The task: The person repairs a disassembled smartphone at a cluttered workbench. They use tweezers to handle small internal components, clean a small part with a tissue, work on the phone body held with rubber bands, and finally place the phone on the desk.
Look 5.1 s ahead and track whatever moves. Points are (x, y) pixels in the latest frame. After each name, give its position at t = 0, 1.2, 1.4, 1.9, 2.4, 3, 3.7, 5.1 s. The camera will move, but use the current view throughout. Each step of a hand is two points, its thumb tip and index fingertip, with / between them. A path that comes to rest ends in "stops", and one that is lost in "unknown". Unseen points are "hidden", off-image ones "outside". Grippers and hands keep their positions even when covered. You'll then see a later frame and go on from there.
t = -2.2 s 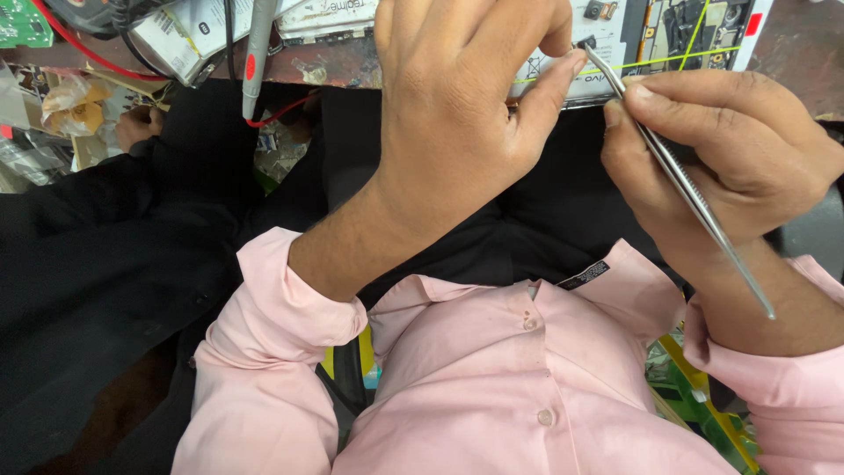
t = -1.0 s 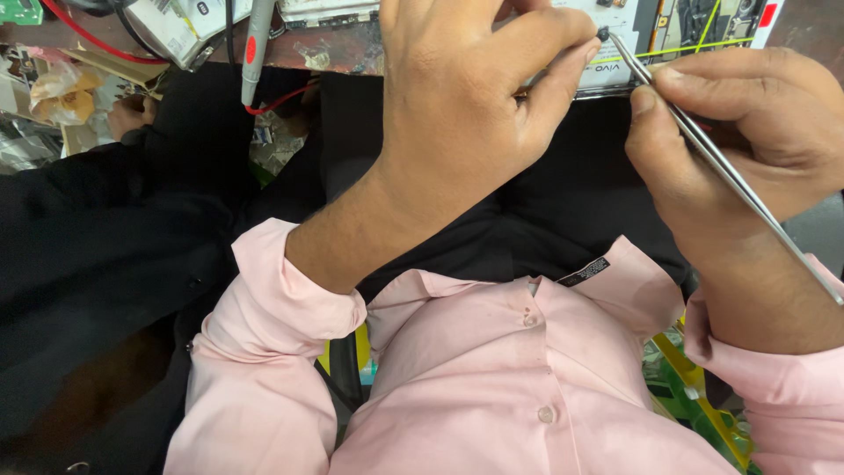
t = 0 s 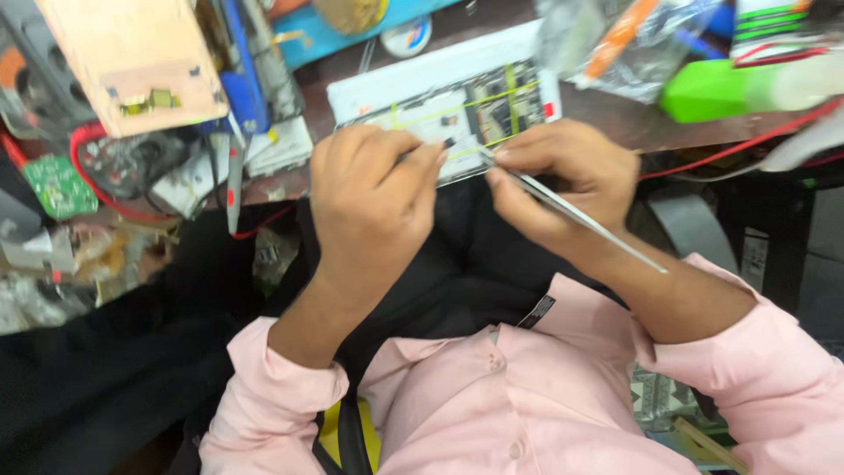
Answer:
metal tweezers: (570, 211) (695, 344) (722, 313) (659, 334) (575, 297) (558, 283) (554, 297) (537, 262)
white cleaning tissue: hidden hidden hidden (498, 157) (393, 335) (404, 331) (409, 340) (447, 317)
left hand: (444, 157)/(436, 149) outside outside (440, 131)/(427, 144) (341, 327)/(338, 326) (347, 316)/(353, 313) (345, 314)/(365, 314) (423, 340)/(399, 339)
right hand: (494, 170)/(507, 157) (631, 329)/(660, 337) (662, 296)/(680, 304) (639, 344)/(608, 273) (586, 269)/(521, 293) (581, 235)/(528, 302) (579, 254)/(538, 327) (527, 292)/(511, 275)

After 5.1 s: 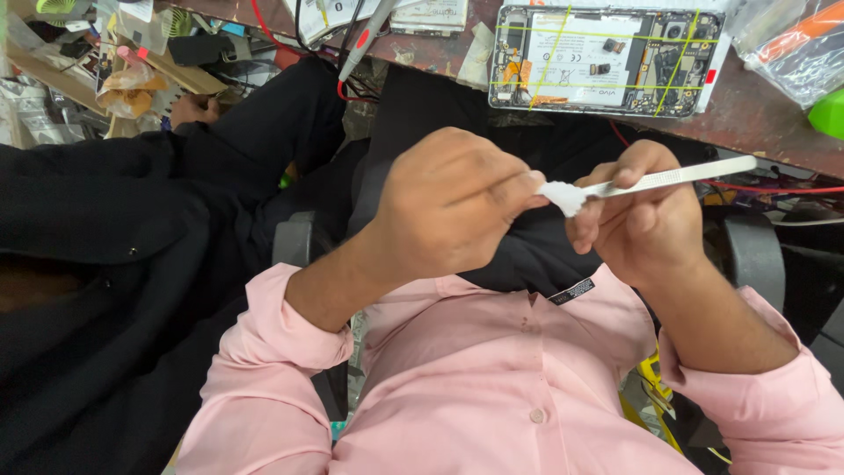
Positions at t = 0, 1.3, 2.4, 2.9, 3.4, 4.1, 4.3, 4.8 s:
white cleaning tissue: (562, 197) (561, 243) (574, 246) (593, 233) (625, 361) (639, 299) (643, 281) (592, 266)
left hand: (542, 201)/(534, 181) (544, 236)/(539, 211) (549, 260)/(554, 237) (562, 233)/(561, 206) (561, 272)/(559, 243) (574, 235)/(570, 214) (572, 232)/(568, 209) (561, 249)/(550, 222)
right hand: (642, 205)/(628, 188) (538, 233)/(553, 223) (552, 239)/(571, 224) (547, 249)/(579, 218) (621, 358)/(624, 351) (735, 425)/(741, 422) (617, 296)/(614, 285) (586, 271)/(587, 255)

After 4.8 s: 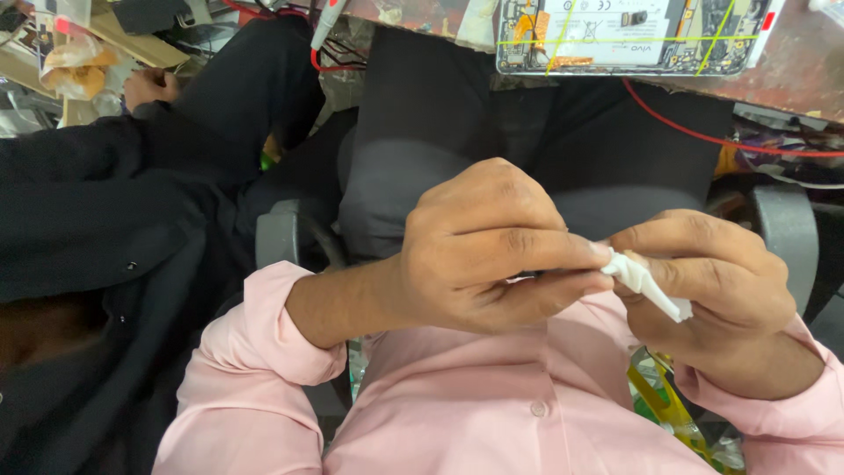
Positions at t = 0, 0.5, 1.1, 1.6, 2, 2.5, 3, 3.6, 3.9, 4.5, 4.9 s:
metal tweezers: hidden hidden hidden (730, 28) (725, 26) (728, 25) (729, 17) (727, 21) (744, 12) (732, 11) (735, 11)
white cleaning tissue: (642, 282) (704, 73) (677, 39) (666, 32) (663, 27) (667, 26) (660, 10) (653, 10) (667, 4) (655, 2) outside
small black camera module: (633, 18) (633, 18) outside outside stops
left hand: (610, 270)/(601, 243) (609, 58)/(620, 23) (617, 21)/outside (616, 7)/outside (612, 2)/outside outside outside outside outside stops
right hand: (622, 275)/(629, 262) (707, 88)/(714, 72) (703, 40)/(692, 27) (699, 45)/(679, 15) (694, 41)/(675, 6) (701, 37)/(673, 5) (708, 31)/outside (701, 49)/outside (707, 27)/outside (690, 20)/outside (694, 26)/outside

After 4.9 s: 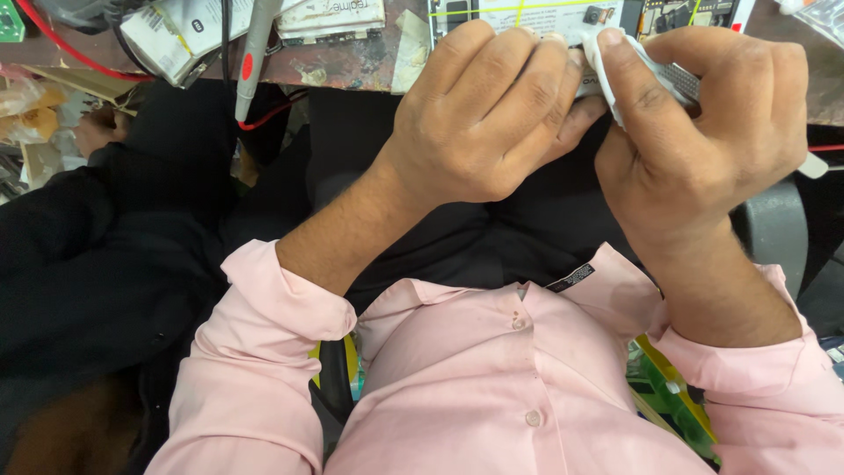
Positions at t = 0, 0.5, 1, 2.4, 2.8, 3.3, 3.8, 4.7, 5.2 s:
white cleaning tissue: (600, 71) (603, 77) (659, 88) (724, 150) (753, 210) (759, 217) (752, 215) (752, 203) (742, 196)
small black camera module: (578, 45) (576, 48) (581, 41) (687, 125) (731, 177) (741, 197) (744, 197) (723, 190) (708, 166)
opened smartphone with rubber bands: (580, 21) (580, 21) (580, 21) (591, 36) (577, 65) stops
left hand: (564, 82)/(554, 59) (562, 83)/(556, 51) (567, 80)/(561, 53) (663, 140)/(656, 127) (703, 201)/(683, 198) (719, 216)/(695, 205) (692, 215)/(711, 183) (688, 207)/(677, 201) (668, 195)/(664, 193)
right hand: (646, 92)/(605, 47) (653, 93)/(604, 49) (689, 116)/(665, 74) (679, 142)/(688, 130) (696, 218)/(700, 211) (694, 222)/(704, 211) (677, 217)/(686, 208) (707, 215)/(727, 210) (723, 209)/(742, 195)

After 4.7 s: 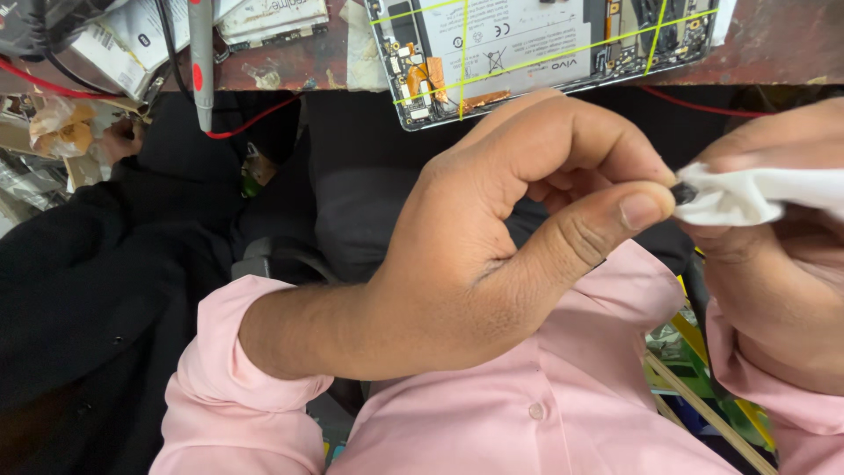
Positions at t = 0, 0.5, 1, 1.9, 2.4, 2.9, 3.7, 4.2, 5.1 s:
metal tweezers: hidden hidden hidden (743, 179) (754, 192) hidden hidden hidden hidden
white cleaning tissue: (752, 193) (742, 185) (688, 196) (670, 173) (677, 162) (737, 105) (633, 270) (507, 415) (559, 302)
small black camera module: (682, 193) (668, 162) hidden hidden hidden (647, 144) (633, 220) (465, 350) (581, 259)
left hand: (637, 216)/(632, 205) (619, 200)/(622, 194) (636, 194)/(627, 193) (604, 177)/(615, 180) (614, 167)/(615, 179) (606, 166)/(610, 168) (599, 227)/(599, 213) (435, 382)/(442, 334) (538, 279)/(558, 263)
right hand: (697, 209)/(724, 202) (719, 201)/(742, 183) (679, 199)/(688, 160) (675, 204)/(665, 155) (682, 211)/(665, 156) (702, 150)/(689, 113) (579, 276)/(625, 129) (797, 52)/outside (628, 295)/(545, 268)

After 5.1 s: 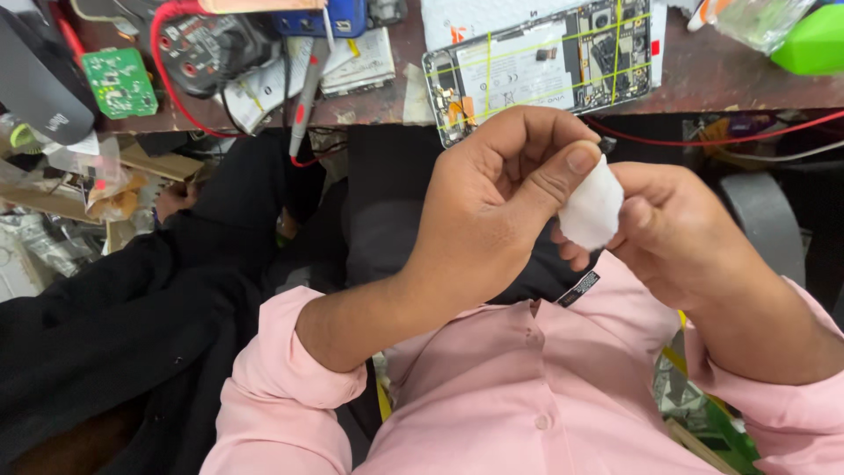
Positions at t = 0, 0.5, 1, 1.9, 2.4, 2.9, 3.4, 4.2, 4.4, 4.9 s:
white cleaning tissue: (592, 206) (624, 157) (644, 129) (610, 141) (626, 143) (614, 140) (617, 142) (617, 145) stops
small black camera module: (607, 144) (608, 128) (591, 112) (599, 144) hidden hidden hidden hidden hidden hidden
left hand: (580, 158)/(591, 158) (584, 129)/(601, 144) (572, 117)/(589, 131) (584, 142)/(590, 163) (598, 153)/(591, 165) (594, 149)/(583, 158) (598, 148)/(589, 163) stops
right hand: (641, 197)/(575, 210) (638, 172)/(625, 167) (653, 140)/(649, 140) (588, 152)/(612, 139) (596, 159)/(619, 143) (594, 156)/(623, 146) (608, 153)/(631, 142) (607, 153)/(622, 143) stops

